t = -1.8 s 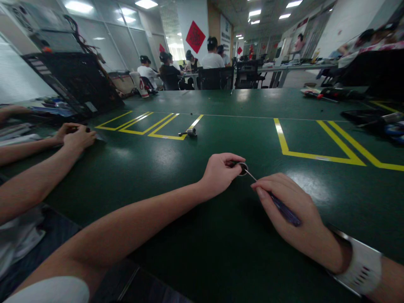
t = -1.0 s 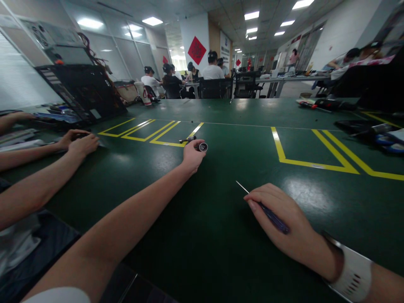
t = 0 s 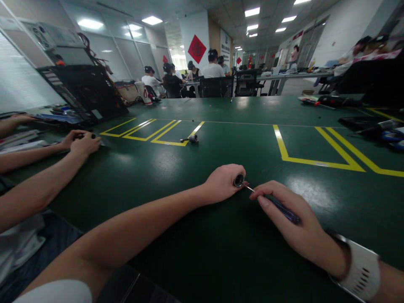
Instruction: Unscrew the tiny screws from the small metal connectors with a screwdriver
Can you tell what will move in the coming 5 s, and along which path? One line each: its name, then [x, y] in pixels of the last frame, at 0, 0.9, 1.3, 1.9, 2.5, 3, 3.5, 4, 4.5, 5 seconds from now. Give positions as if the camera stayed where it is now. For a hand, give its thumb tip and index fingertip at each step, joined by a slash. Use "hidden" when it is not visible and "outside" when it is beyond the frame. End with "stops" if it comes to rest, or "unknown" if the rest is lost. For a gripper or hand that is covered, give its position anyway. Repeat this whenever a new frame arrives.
purple-handled screwdriver: [273, 202] [273, 195] [272, 194] [270, 195] [272, 193] [269, 191] [270, 190] [271, 192] [271, 189] [269, 187]
small metal connector: [238, 180] [236, 177] [234, 175] [235, 176] [234, 177] [232, 174] [233, 176] [234, 178] [236, 180] [239, 181]
left hand: [249, 185]/[241, 183] [243, 176]/[240, 179] [248, 178]/[239, 179] [243, 175]/[238, 179] [244, 176]/[238, 178] [246, 176]/[236, 178] [244, 177]/[237, 179] [242, 177]/[237, 181] [248, 186]/[242, 184] [244, 183]/[243, 185]
right hand: [261, 199]/[253, 200] [262, 193]/[252, 193] [264, 193]/[252, 191] [261, 192]/[251, 193] [262, 191]/[252, 192] [262, 190]/[252, 191] [262, 188]/[251, 192] [262, 188]/[251, 194] [268, 183]/[257, 189] [269, 179]/[264, 188]

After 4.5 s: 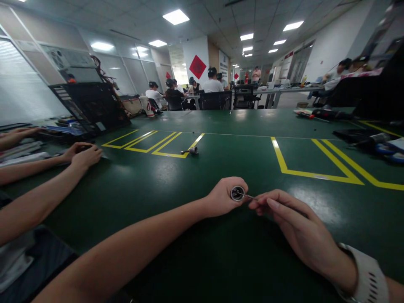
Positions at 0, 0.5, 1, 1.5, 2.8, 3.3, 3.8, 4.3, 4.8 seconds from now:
purple-handled screwdriver: [271, 205] [270, 203] [272, 203] [273, 204] [282, 208] [293, 204] [280, 221] [272, 202] [273, 200]
left hand: [249, 200]/[243, 199] [245, 197]/[244, 200] [244, 198]/[245, 202] [245, 198]/[246, 201] [251, 202]/[247, 201] [249, 200]/[247, 194] [245, 198]/[246, 198] [244, 193]/[243, 193] [244, 192]/[242, 191]
right hand: [268, 199]/[257, 204] [270, 195]/[265, 203] [270, 197]/[265, 205] [274, 194]/[269, 201] [271, 201]/[271, 214] [288, 194]/[285, 204] [265, 213]/[259, 221] [270, 195]/[264, 202] [272, 190]/[269, 199]

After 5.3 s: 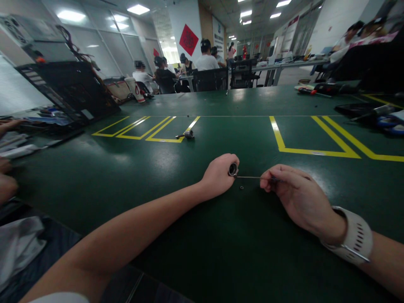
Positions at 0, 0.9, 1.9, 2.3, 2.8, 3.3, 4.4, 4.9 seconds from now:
purple-handled screwdriver: [270, 178] [283, 181] [270, 178] [266, 179] [266, 174] [267, 177] [272, 176] [280, 180]
left hand: [234, 171]/[236, 170] [241, 176]/[240, 171] [236, 172]/[238, 171] [233, 171]/[237, 171] [237, 170]/[236, 168] [234, 168]/[236, 169] [237, 172]/[239, 170] [238, 171]/[237, 167]
right hand: [271, 170]/[268, 179] [280, 172]/[274, 181] [266, 172]/[258, 180] [262, 172]/[255, 181] [266, 167]/[257, 173] [262, 170]/[254, 176] [271, 166]/[268, 173] [273, 171]/[272, 182]

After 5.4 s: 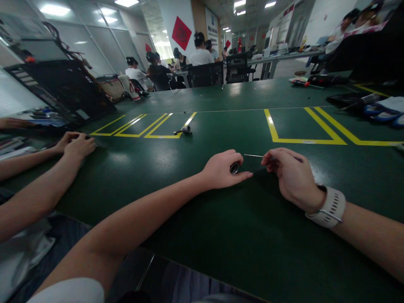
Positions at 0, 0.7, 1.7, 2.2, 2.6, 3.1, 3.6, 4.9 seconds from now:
purple-handled screwdriver: [273, 158] [271, 157] hidden hidden hidden [274, 136] [248, 168] [254, 167]
small metal connector: [234, 167] hidden [179, 143] [180, 143] [176, 144] [170, 145] stops
small metal connector: hidden hidden hidden hidden hidden [263, 135] [226, 149] [221, 159]
left hand: [253, 177]/[240, 168] [238, 165]/[232, 167] [188, 141]/[182, 135] [188, 139]/[186, 134] [192, 142]/[193, 138] [235, 133]/[245, 142] [234, 148]/[233, 146] [234, 161]/[226, 163]

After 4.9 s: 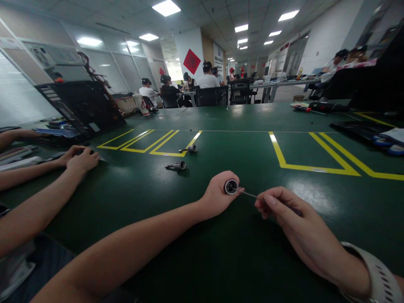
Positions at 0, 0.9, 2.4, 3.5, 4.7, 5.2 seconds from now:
purple-handled screwdriver: [270, 203] [270, 195] [268, 195] [276, 199] [271, 196] [276, 196]
left hand: [245, 190]/[236, 191] [242, 194]/[238, 192] [241, 190]/[236, 188] [240, 191]/[237, 189] [241, 188]/[235, 188] [236, 188]/[233, 187]
right hand: [266, 196]/[260, 202] [273, 188]/[267, 195] [266, 187]/[262, 188] [269, 193]/[265, 201] [271, 186]/[267, 192] [274, 184]/[274, 193]

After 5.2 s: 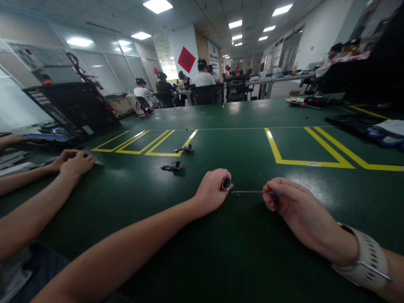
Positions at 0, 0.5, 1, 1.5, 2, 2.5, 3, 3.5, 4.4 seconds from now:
purple-handled screwdriver: [270, 193] [271, 196] [277, 191] [256, 212] [263, 190] [264, 194] [265, 196] [263, 191] [276, 185]
right hand: [268, 181]/[268, 190] [260, 187]/[262, 198] [273, 182]/[273, 189] [251, 214]/[244, 216] [262, 182]/[256, 188] [260, 185]/[254, 192] [254, 191]/[251, 197] [262, 183]/[258, 189] [272, 176]/[272, 180]

